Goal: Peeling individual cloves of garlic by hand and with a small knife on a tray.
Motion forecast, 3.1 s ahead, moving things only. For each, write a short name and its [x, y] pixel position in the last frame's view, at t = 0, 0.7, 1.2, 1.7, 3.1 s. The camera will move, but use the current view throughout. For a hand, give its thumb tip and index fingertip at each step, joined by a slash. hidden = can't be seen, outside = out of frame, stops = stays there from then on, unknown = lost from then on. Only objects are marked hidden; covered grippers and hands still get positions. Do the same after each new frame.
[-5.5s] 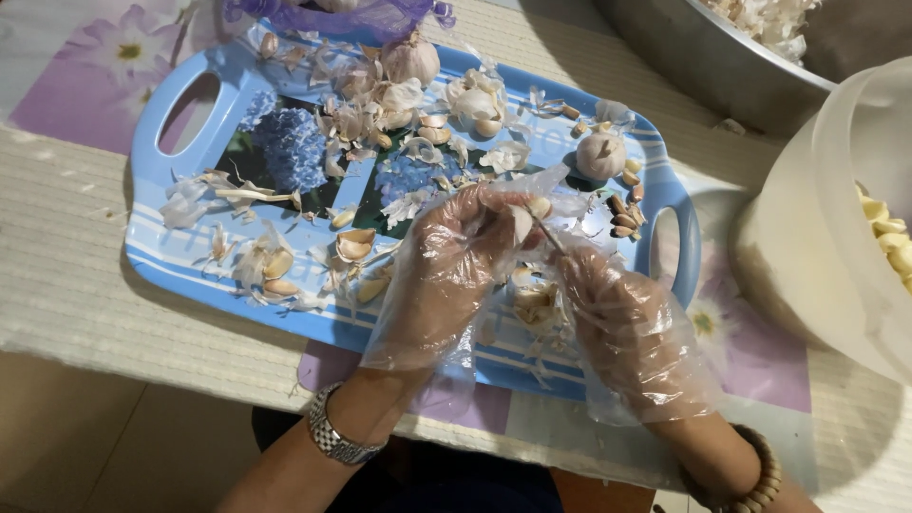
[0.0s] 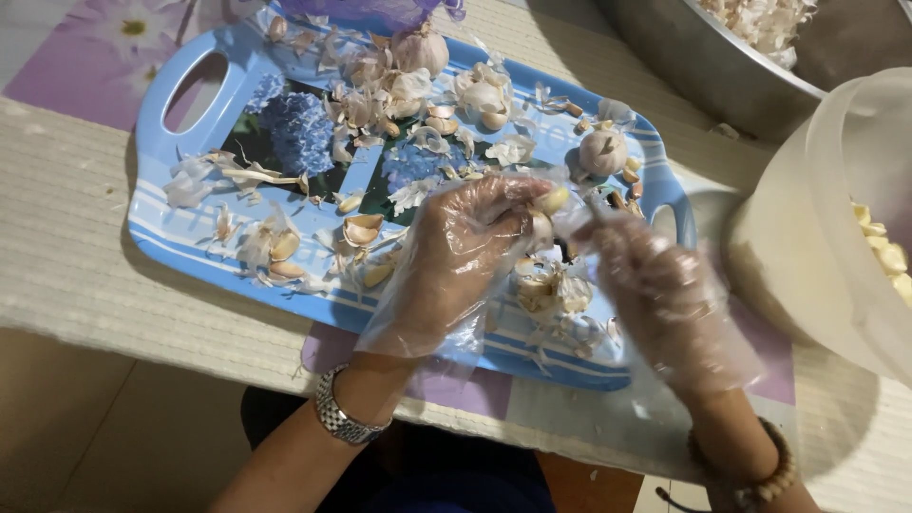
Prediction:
small paring knife: [597, 215] [592, 204] [614, 199] [615, 200] [575, 224]
garlic clove: [550, 204] [566, 241] [584, 233] [573, 245] [556, 215]
left hand: [535, 258]/[497, 180] [514, 228]/[544, 207] [546, 254]/[537, 212] [561, 247]/[574, 212] [477, 303]/[542, 225]
right hand: [597, 241]/[577, 235] [580, 235]/[579, 224] [600, 222]/[581, 227] [592, 234]/[576, 210] [588, 261]/[572, 213]

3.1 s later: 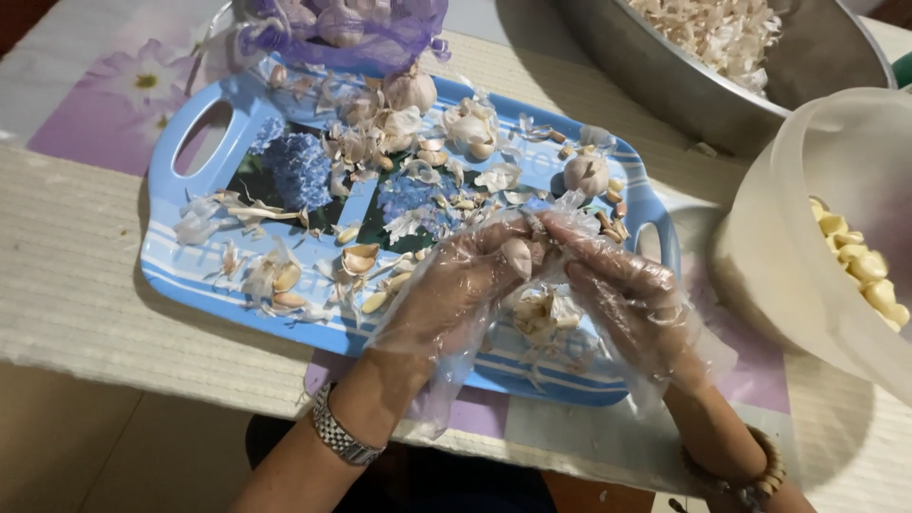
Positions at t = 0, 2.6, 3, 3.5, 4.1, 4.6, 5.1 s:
small paring knife: [559, 247] [568, 257] [548, 268] [549, 266] [545, 263] [544, 262] [552, 248]
garlic clove: [534, 241] [531, 235] [530, 228] [532, 226] [530, 227] [525, 223] [519, 226]
left hand: [464, 325]/[524, 250] [490, 248]/[541, 212] [526, 260]/[538, 206] [519, 251]/[536, 205] [527, 265]/[534, 211] [460, 248]/[509, 213] [515, 256]/[510, 179]
right hand: [573, 280]/[555, 236] [586, 291]/[571, 288] [590, 285]/[560, 269] [637, 245]/[574, 271] [590, 281]/[559, 268] [568, 286]/[565, 269] [607, 268]/[555, 268]

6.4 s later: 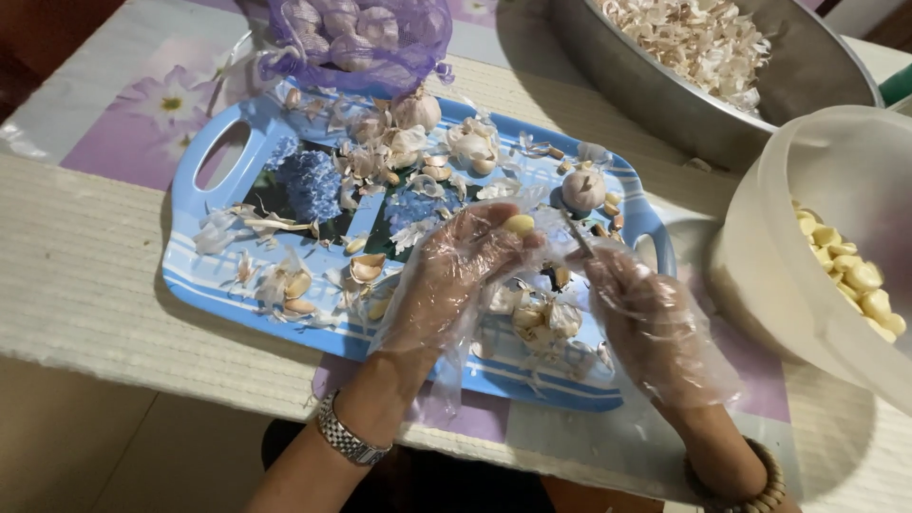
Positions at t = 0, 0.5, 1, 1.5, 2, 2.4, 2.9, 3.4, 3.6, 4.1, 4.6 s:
small paring knife: [584, 245] [566, 259] [550, 257] [549, 248] [583, 242] [558, 250] [552, 252] [559, 246] stops
garlic clove: [519, 225] [527, 234] [533, 248] [536, 251] [536, 243] [538, 238] [536, 243] [537, 241] [538, 239] [530, 234] [538, 236]
left hand: [493, 228]/[512, 206] [520, 249]/[529, 222] [481, 249]/[520, 244] [543, 277]/[532, 252] [508, 250]/[522, 236] [488, 240]/[523, 239] [538, 280]/[482, 204] [539, 274]/[509, 218] [535, 258]/[528, 236] [529, 242]/[523, 232] [460, 230]/[518, 231]
right hand: [583, 267]/[577, 260] [580, 273]/[571, 230] [560, 281]/[546, 237] [560, 270]/[541, 250] [597, 259]/[563, 224] [576, 274]/[547, 231] [569, 274]/[544, 235] [576, 270]/[543, 239] [581, 268]/[551, 228] stops

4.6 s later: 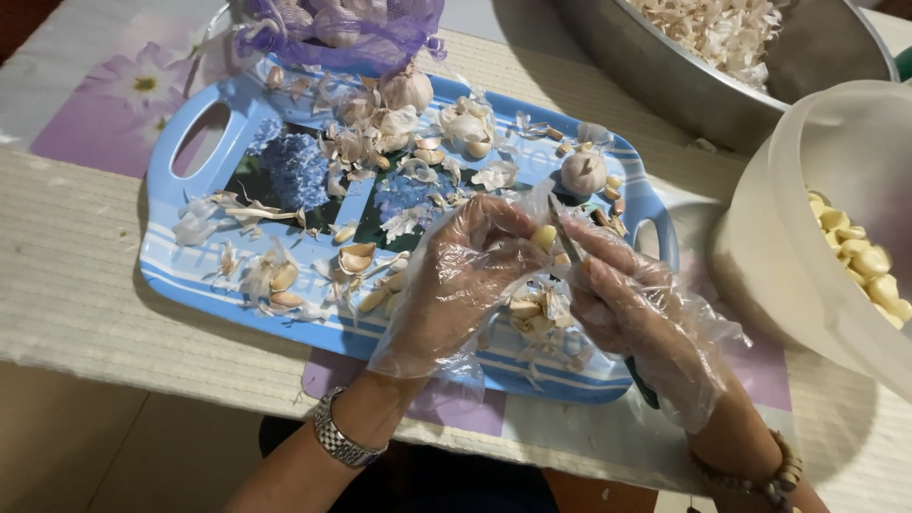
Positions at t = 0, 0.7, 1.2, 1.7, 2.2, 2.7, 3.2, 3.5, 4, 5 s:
small paring knife: [569, 245] [591, 226] [592, 229] [571, 250] [558, 255] [561, 248] [589, 242] [568, 264] [575, 249] [571, 240]
left hand: [460, 234]/[523, 232] [519, 244]/[522, 208] [519, 253]/[539, 221] [455, 227]/[526, 220] [510, 240]/[523, 225] [443, 221]/[523, 221] [538, 255]/[544, 229] [452, 232]/[529, 226] [539, 253]/[548, 230] [534, 250]/[546, 228]
right hand: [590, 272]/[559, 226] [609, 254]/[578, 213] [602, 250]/[578, 247] [587, 268]/[558, 224] [572, 278]/[559, 235] [588, 282]/[561, 246] [608, 263]/[578, 217] [589, 296]/[581, 256] [597, 275]/[579, 247] [584, 273]/[568, 224]

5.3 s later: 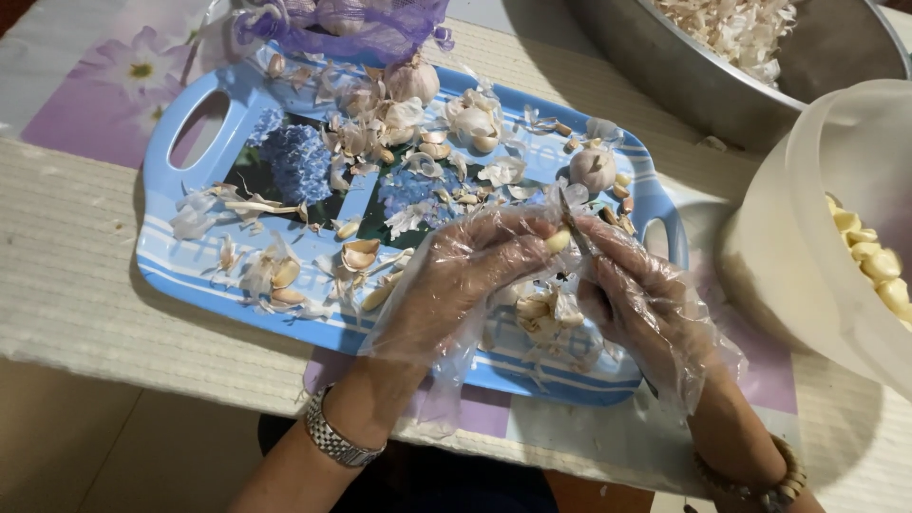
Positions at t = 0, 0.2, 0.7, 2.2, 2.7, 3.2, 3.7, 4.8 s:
garlic clove: [557, 241] [552, 238] [543, 233] [542, 236] [546, 235] [543, 232] stops
left hand: [548, 250]/[557, 229] [551, 249]/[558, 222] [540, 252]/[538, 197] [463, 227]/[538, 209] [540, 259]/[553, 206] [542, 253]/[550, 201] [536, 256]/[547, 205] [539, 251]/[552, 189]
right hand: [590, 274]/[579, 223] [593, 276]/[582, 227] [617, 293]/[584, 253] [604, 285]/[582, 246] [614, 280]/[592, 249] [603, 290]/[582, 252] [605, 292]/[597, 256] [609, 280]/[597, 241]

